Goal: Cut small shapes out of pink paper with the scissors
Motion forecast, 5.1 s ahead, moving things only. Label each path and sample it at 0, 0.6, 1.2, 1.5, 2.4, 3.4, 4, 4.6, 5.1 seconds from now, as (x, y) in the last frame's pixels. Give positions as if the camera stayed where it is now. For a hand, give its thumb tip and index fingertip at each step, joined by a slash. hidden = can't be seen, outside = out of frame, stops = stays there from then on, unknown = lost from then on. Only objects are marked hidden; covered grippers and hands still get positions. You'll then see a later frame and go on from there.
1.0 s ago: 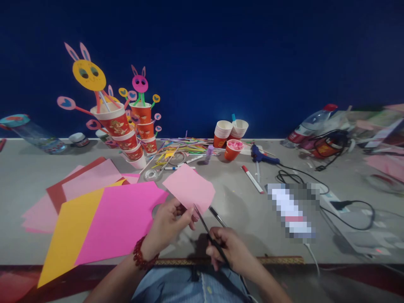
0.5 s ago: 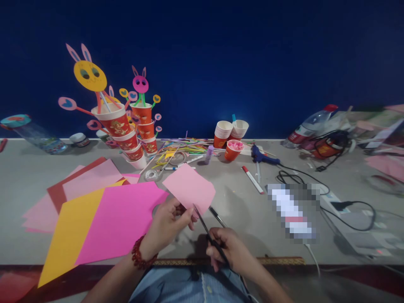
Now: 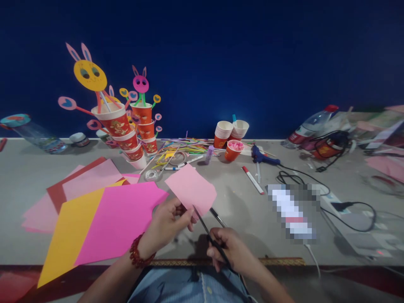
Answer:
light pink paper sheet: (191, 189) (187, 191) (195, 190) (196, 189) (190, 196) (198, 194) (201, 196) stops
black-handled scissors: (210, 237) (211, 241) (229, 214) (228, 216) (217, 245) (215, 245) (212, 240) stops
right hand: (203, 251)/(217, 250) (209, 272)/(210, 256) (203, 219)/(211, 212) (201, 215)/(212, 213) (212, 269)/(220, 263) (209, 265)/(220, 261) (208, 256)/(215, 258) stops

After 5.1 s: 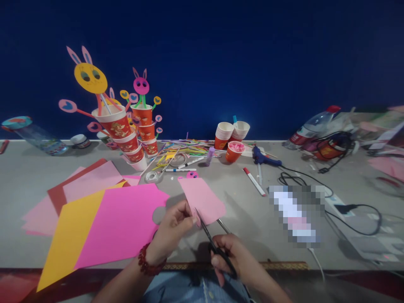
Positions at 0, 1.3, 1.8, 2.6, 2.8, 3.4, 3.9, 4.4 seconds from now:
light pink paper sheet: (202, 199) (205, 200) (205, 200) (209, 197) (209, 197) (202, 202) (210, 201) (228, 189)
black-handled scissors: (213, 243) (215, 242) (217, 242) (219, 239) (218, 240) (246, 242) (251, 196) (257, 190)
small pink paper cutout: hidden hidden hidden (198, 219) (198, 218) (199, 217) (211, 236) (202, 218)
left hand: (200, 216)/(195, 221) (201, 217)/(195, 221) (201, 217)/(195, 221) (201, 216)/(195, 220) (201, 215)/(195, 218) (202, 214)/(197, 218) (218, 240)/(209, 244) (206, 216)/(200, 219)
right hand: (210, 258)/(217, 261) (210, 259)/(223, 259) (207, 258)/(227, 254) (208, 254)/(229, 248) (209, 255)/(227, 249) (249, 260)/(245, 251) (233, 205)/(237, 204) (249, 193)/(254, 194)

